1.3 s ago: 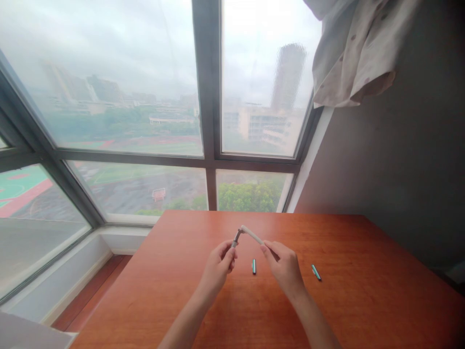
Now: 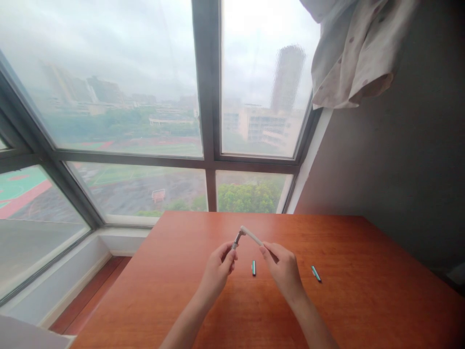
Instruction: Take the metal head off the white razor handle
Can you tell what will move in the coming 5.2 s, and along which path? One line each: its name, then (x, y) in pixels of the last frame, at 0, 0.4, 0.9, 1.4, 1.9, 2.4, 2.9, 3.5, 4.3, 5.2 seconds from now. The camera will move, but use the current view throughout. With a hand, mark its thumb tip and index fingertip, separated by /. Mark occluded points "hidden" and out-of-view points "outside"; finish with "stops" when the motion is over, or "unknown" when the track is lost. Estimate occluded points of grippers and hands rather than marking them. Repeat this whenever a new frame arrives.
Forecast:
left hand: (238, 251)/(240, 248) (237, 251)/(239, 248) (235, 248)/(236, 248) (231, 243)/(234, 243) stops

